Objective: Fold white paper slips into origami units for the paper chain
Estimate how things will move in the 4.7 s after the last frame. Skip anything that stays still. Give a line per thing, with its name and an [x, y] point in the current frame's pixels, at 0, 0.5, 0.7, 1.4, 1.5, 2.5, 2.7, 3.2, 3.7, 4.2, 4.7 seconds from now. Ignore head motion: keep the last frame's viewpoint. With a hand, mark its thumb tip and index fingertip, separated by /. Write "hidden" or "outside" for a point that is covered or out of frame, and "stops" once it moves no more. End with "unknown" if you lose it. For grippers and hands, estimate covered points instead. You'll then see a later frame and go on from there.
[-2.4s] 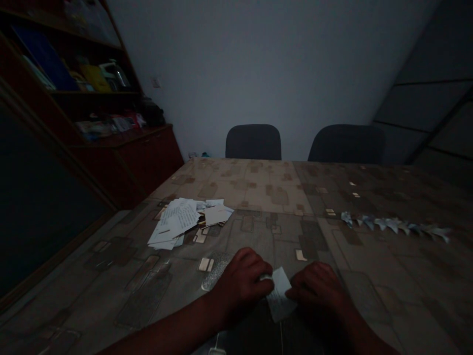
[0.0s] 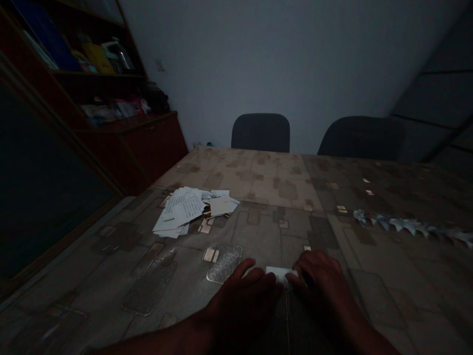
left hand: [270, 303]/[279, 293] [271, 301]/[278, 296] [271, 298]/[279, 293] [272, 297]/[278, 291] [273, 298]/[279, 291] [262, 289]/[269, 297] [261, 291]/[269, 293] [264, 291]/[276, 286] [267, 295]/[277, 290] [254, 293]/[269, 289] [281, 277]/[282, 281]
right hand: [293, 274]/[297, 282] [294, 274]/[297, 280] [296, 274]/[297, 276] [297, 292]/[290, 294] [299, 291]/[290, 295] [288, 281]/[292, 279] [298, 282]/[300, 275] [305, 281]/[301, 270] [304, 282]/[300, 269] [294, 286]/[290, 273] [303, 283]/[302, 288]

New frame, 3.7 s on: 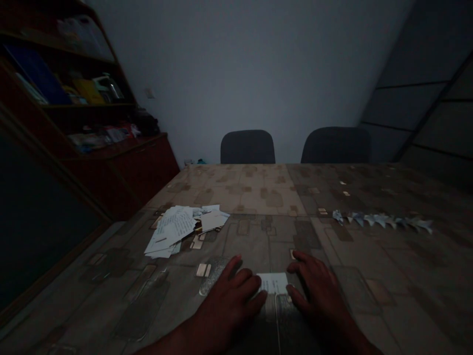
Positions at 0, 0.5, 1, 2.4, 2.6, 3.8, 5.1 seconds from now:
white printed paper slip: [273, 283] [272, 285] [277, 279] [278, 286] [277, 288] [275, 288] [280, 289]
left hand: [258, 303]/[267, 296] [246, 303]/[260, 296] [268, 282]/[270, 285] [278, 300]/[280, 290] [271, 293]/[276, 293] [264, 289]/[260, 279] [273, 299]/[273, 298]
right hand: [294, 285]/[289, 274] [285, 291]/[280, 278] [288, 284]/[288, 290] [282, 285]/[288, 292] [279, 288]/[285, 291] [282, 288]/[285, 300] [285, 278]/[289, 293]

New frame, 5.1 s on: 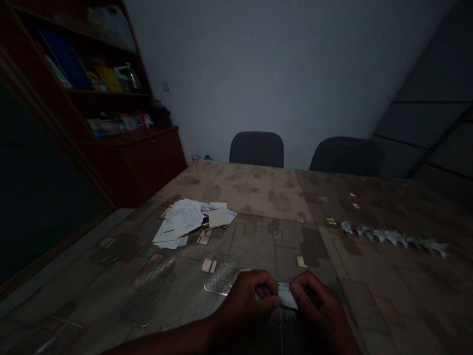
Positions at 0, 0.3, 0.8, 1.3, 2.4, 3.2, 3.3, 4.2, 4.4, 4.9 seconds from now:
left hand: [279, 303]/[278, 303] [277, 301]/[277, 295] [285, 308]/[287, 301] [282, 300]/[277, 304] [277, 296]/[275, 296] [274, 295]/[274, 296] [274, 294]/[274, 296] [275, 295]/[275, 290] stops
right hand: [293, 284]/[294, 300] [296, 280]/[297, 296] [292, 282]/[290, 293] [286, 285]/[284, 292] [289, 297]/[290, 307] [293, 302]/[293, 311] [292, 300]/[293, 310] [296, 297]/[292, 300] [298, 297]/[295, 304] [295, 302]/[298, 310]

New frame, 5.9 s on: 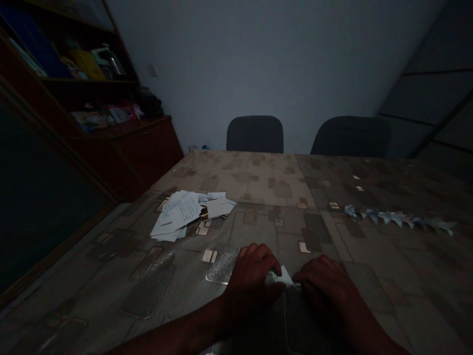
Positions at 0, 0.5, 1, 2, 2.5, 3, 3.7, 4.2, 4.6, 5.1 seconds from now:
white printed paper slip: [285, 277] [284, 276] [282, 274] [280, 277] [281, 283] [279, 279] [280, 279] [280, 280] [281, 281] [275, 279]
left hand: [282, 286]/[279, 275] [282, 284]/[278, 280] [278, 280]/[277, 280] [270, 289]/[277, 286] [268, 282]/[276, 279] [267, 288]/[277, 286] [267, 302]/[277, 299] [258, 293]/[278, 291] [259, 290]/[279, 286] [257, 291]/[257, 298]
right hand: [307, 282]/[297, 287] [297, 282]/[294, 290] [294, 280]/[292, 285] [293, 274]/[285, 267] [293, 279]/[293, 288] [289, 280]/[286, 289] [289, 280]/[288, 286] [286, 278]/[287, 284] [287, 281]/[287, 286] [283, 284]/[290, 294]

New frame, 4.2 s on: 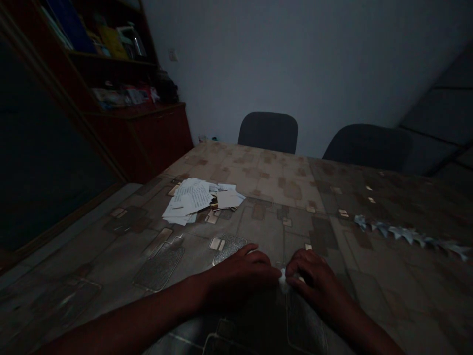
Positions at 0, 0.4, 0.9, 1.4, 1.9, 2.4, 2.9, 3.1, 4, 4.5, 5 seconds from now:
left hand: [260, 286]/[281, 287] [261, 283]/[282, 283] [260, 283]/[259, 290] [266, 287]/[270, 284] [264, 283]/[270, 282] [262, 297]/[274, 288] [263, 294]/[271, 288] [262, 292]/[269, 288] [265, 288]/[263, 292] [267, 287]/[263, 295] [268, 286]/[258, 295]
right hand: [289, 276]/[289, 281] [290, 279]/[289, 283] [285, 281]/[291, 291] [286, 277]/[292, 289] [286, 279]/[290, 287] [285, 280]/[290, 287] [294, 268]/[299, 284] [287, 275]/[292, 285] [287, 277]/[291, 284] [291, 280]/[290, 289] [292, 281]/[290, 292]

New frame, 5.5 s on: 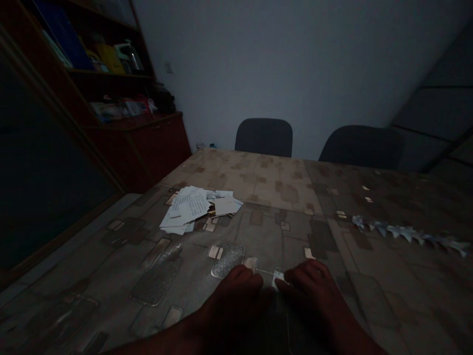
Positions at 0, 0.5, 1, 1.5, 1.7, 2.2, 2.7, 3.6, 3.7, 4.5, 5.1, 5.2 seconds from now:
left hand: [268, 291]/[261, 301] [269, 292]/[262, 299] [269, 290]/[260, 300] [269, 290]/[259, 303] [267, 289]/[254, 299] [269, 288]/[256, 301] [260, 288]/[267, 293] [267, 281]/[267, 292] [269, 283]/[268, 292] [274, 273]/[274, 286] [270, 286]/[270, 292] [269, 282]/[273, 289]
right hand: [283, 286]/[280, 288] [288, 283]/[281, 283] [291, 287]/[291, 296] [284, 287]/[286, 300] [285, 287]/[286, 298] [284, 281]/[279, 273] [283, 272]/[282, 278] [287, 277]/[286, 278] [286, 278]/[287, 286] [294, 277]/[294, 290] [290, 279]/[287, 284] [288, 280]/[286, 287]

